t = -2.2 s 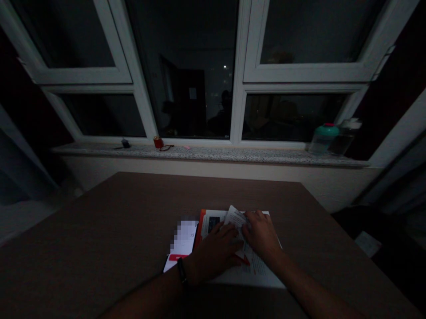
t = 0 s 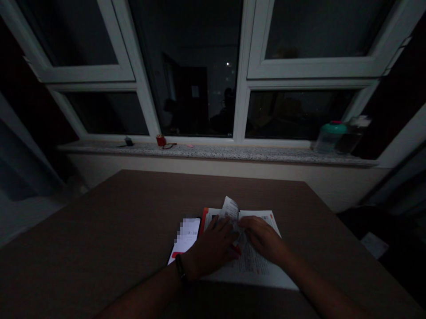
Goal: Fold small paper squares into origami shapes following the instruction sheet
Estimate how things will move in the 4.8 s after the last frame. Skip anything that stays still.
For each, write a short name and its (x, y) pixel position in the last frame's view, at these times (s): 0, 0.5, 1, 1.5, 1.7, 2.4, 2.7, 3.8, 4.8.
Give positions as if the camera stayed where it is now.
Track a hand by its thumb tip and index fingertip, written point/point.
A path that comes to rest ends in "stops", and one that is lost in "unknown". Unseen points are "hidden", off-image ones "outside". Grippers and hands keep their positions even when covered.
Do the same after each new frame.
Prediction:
left hand: (239, 258)/(241, 237) (239, 260)/(243, 238) (238, 260)/(243, 239) (238, 266)/(243, 240) (239, 267)/(242, 243) (238, 264)/(241, 246) (236, 264)/(238, 250) (235, 268)/(239, 251) (234, 265)/(240, 250)
right hand: (251, 232)/(238, 226) (254, 226)/(245, 223) (250, 230)/(240, 223) (249, 234)/(236, 222) (249, 236)/(235, 223) (245, 231)/(240, 229) (246, 236)/(237, 235) (244, 236)/(234, 230) (241, 234)/(237, 228)

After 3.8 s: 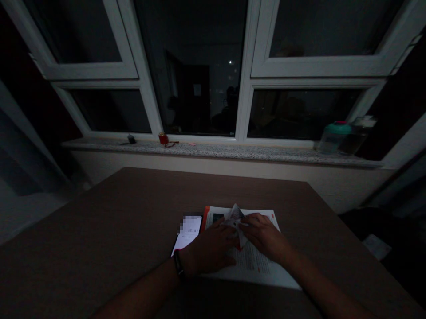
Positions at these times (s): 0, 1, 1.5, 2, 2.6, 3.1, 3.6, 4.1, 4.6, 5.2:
left hand: (236, 266)/(240, 250) (234, 263)/(241, 248) (232, 260)/(239, 250) (233, 264)/(240, 250) (233, 265)/(241, 250) (232, 264)/(240, 250) (232, 263)/(239, 248) (237, 271)/(241, 249) (239, 278)/(243, 248) (238, 272)/(240, 247)

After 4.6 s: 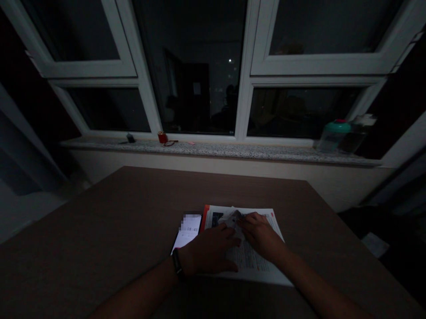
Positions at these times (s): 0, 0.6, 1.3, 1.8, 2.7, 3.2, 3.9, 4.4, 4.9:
left hand: (238, 276)/(242, 246) (237, 270)/(239, 245) (236, 270)/(240, 248) (236, 275)/(241, 247) (234, 275)/(242, 247) (233, 271)/(240, 247) (232, 267)/(239, 247) (237, 256)/(237, 248) (235, 251)/(236, 247)
right hand: (244, 230)/(234, 223) (243, 230)/(234, 224) (242, 233)/(236, 227) (242, 233)/(235, 226) (242, 239)/(235, 226) (241, 238)/(234, 226) (242, 246)/(235, 226) (243, 239)/(232, 230) (244, 232)/(234, 228)

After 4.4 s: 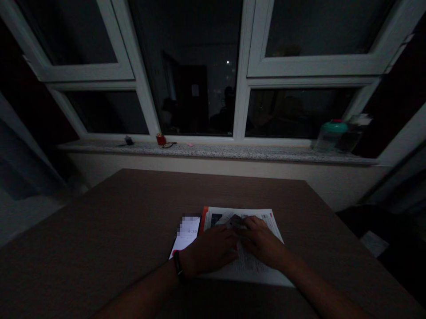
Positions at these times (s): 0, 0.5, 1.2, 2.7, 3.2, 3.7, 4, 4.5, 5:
left hand: (236, 257)/(236, 249) (234, 252)/(236, 248) (233, 270)/(237, 252) (233, 255)/(234, 250) (231, 250)/(233, 249) (230, 249)/(234, 249) (234, 252)/(239, 244) stops
right hand: (243, 240)/(231, 231) (243, 233)/(233, 229) (242, 232)/(230, 224) (239, 226)/(236, 227) (241, 232)/(235, 232) (243, 228)/(233, 230) (246, 230)/(236, 227) (244, 232)/(242, 238) (242, 231)/(237, 234)

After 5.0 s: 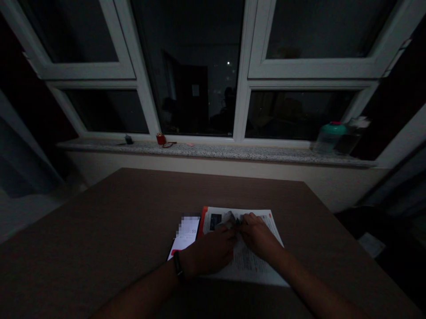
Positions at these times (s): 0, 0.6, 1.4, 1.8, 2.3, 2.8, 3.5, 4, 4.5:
folded printed origami paper: (230, 225) (230, 226) (231, 226) (231, 226) (230, 225) (229, 222) (228, 230) stops
left hand: (234, 255)/(240, 246) (234, 257)/(242, 245) (233, 257)/(241, 247) (233, 256)/(240, 248) (232, 255)/(240, 248) (235, 268)/(244, 245) (225, 230)/(221, 225) (220, 233)/(218, 231) (221, 231)/(218, 230)
right hand: (241, 232)/(236, 234) (245, 230)/(240, 233) (244, 231)/(235, 231) (245, 230)/(233, 231) (240, 232)/(234, 232) (240, 233)/(235, 235) (239, 241)/(232, 243) (237, 248)/(230, 248) (237, 242)/(228, 237)

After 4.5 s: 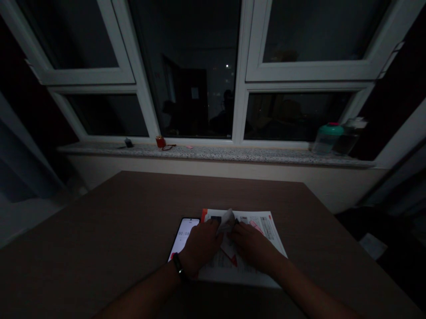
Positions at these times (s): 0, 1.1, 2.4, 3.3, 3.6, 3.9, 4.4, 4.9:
folded printed origami paper: (227, 235) (229, 231) (233, 229) stops
left hand: (221, 233)/(218, 232) (224, 232)/(222, 234) (232, 247)/(237, 236) (230, 252)/(238, 241) (230, 254)/(238, 243) (229, 257)/(239, 243) (231, 263)/(237, 245) (233, 267)/(239, 245)
right hand: (237, 244)/(228, 239) (235, 241)/(225, 233) (242, 241)/(231, 233) (243, 238)/(228, 228) stops

